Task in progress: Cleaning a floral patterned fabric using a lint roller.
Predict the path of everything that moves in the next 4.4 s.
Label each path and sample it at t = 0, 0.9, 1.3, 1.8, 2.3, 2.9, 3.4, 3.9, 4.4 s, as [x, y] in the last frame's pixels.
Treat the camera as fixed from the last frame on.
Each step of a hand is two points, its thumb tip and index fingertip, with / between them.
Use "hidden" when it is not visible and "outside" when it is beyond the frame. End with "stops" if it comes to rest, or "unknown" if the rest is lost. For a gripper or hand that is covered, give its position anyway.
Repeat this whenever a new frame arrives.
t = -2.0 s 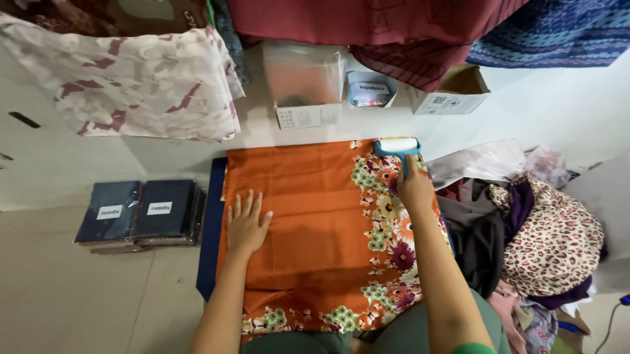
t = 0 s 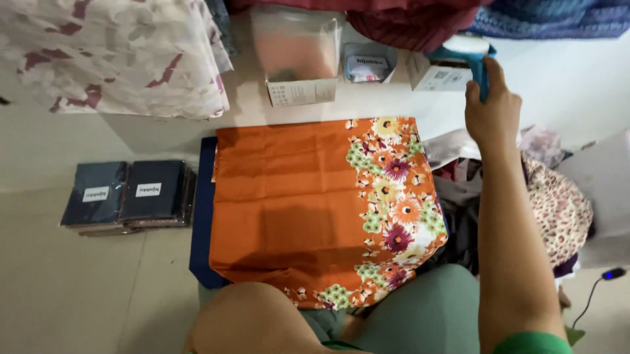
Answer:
blue lint roller: [469, 55] [308, 145] [367, 236] [364, 135] [409, 241] [384, 138] [427, 224] [355, 144] [305, 215]
left hand: outside [260, 193]/[246, 174] [263, 192]/[248, 172] [261, 193]/[246, 173] [262, 191]/[246, 170] [259, 191]/[245, 171] [263, 191]/[247, 170] [246, 194]/[240, 177] [247, 202]/[242, 185]
right hand: [475, 82]/[483, 60] [312, 166]/[315, 147] [368, 275]/[371, 248] [366, 153]/[370, 137] [415, 273]/[422, 245] [387, 154]/[391, 144] [433, 252]/[439, 234] [369, 165]/[371, 153] [327, 219]/[314, 210]

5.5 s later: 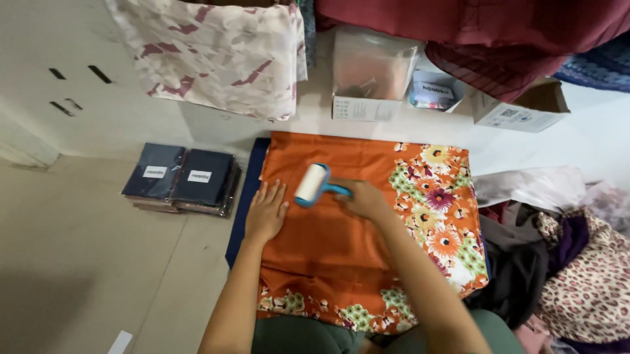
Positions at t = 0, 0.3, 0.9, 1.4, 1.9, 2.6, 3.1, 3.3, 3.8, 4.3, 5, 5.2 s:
blue lint roller: [319, 187] [440, 250] [411, 161] [466, 280] [449, 159] [528, 209] [537, 107] [545, 115] stops
left hand: [286, 204]/[284, 186] [286, 206]/[284, 188] [287, 205]/[284, 186] [289, 207]/[286, 188] [287, 206]/[284, 187] [287, 204]/[283, 185] [286, 205]/[282, 186] [286, 204]/[282, 185] [259, 207]/[257, 199] [247, 251]/[240, 266] [253, 258]/[250, 270] [251, 258]/[253, 262]
right hand: [336, 198]/[329, 183] [461, 273]/[453, 249] [411, 178]/[416, 162] [470, 315]/[479, 292] [449, 175]/[454, 162] [537, 252]/[555, 229] [542, 122]/[551, 105] [580, 124]/[583, 112] [479, 257]/[491, 250] [481, 266]/[491, 274] [476, 286]/[474, 288] [483, 289]/[483, 291]

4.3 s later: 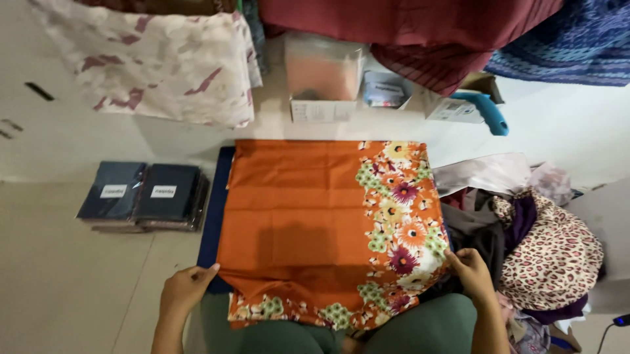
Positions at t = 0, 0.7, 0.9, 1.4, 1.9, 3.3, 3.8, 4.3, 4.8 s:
blue lint roller: [484, 106] [484, 106] [484, 106] [484, 106] [484, 106] [484, 106] [484, 96] [326, 215] [257, 161]
orange floral fabric: [330, 231] [330, 232] [335, 237] [339, 217] [334, 210] [334, 201] stops
left hand: [218, 263]/[213, 279] [225, 270]/[223, 283] [223, 270]/[226, 274] [197, 147]/[200, 145] [233, 140]/[227, 140] [290, 184]/[284, 168] [253, 212]/[244, 192] stops
right hand: [447, 252]/[457, 258] [444, 272]/[442, 274] [451, 274]/[451, 275] [479, 150]/[481, 157] [436, 141]/[436, 145] [409, 190]/[417, 169] [471, 107]/[491, 89] [350, 252]/[339, 216] [268, 178]/[259, 166]

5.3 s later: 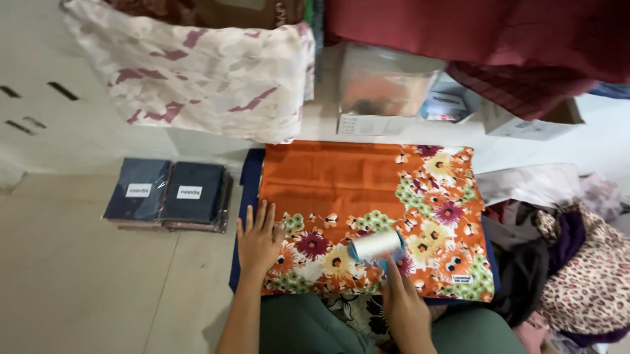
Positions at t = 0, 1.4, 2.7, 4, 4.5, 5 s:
blue lint roller: [380, 255] [403, 177] [476, 287] [503, 257] [539, 124] [536, 121]
orange floral fabric: [370, 219] [370, 219] [370, 219] [370, 219] [370, 219] [357, 220]
left hand: [282, 226]/[274, 205] [280, 229]/[270, 206] [275, 229]/[268, 207] [275, 245]/[270, 222] [276, 246]/[268, 221] [259, 214]/[245, 215]
right hand: [387, 282]/[387, 259] [409, 193]/[411, 180] [483, 325]/[494, 297] [540, 281]/[528, 258] [575, 137]/[584, 117] [462, 225]/[473, 218]

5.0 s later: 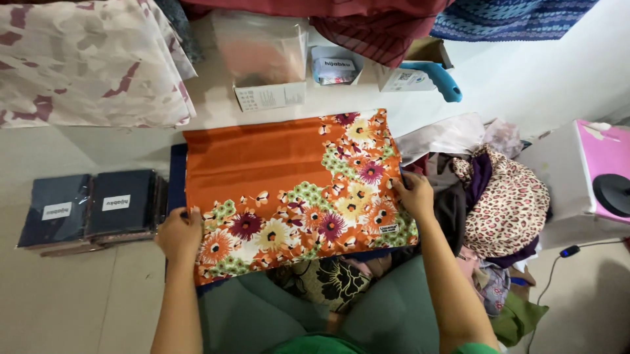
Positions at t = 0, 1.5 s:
blue lint roller: [435, 75] [445, 59]
left hand: [199, 207]/[186, 212] [217, 221]/[210, 204]
right hand: [394, 181]/[403, 173] [442, 73]/[450, 53]

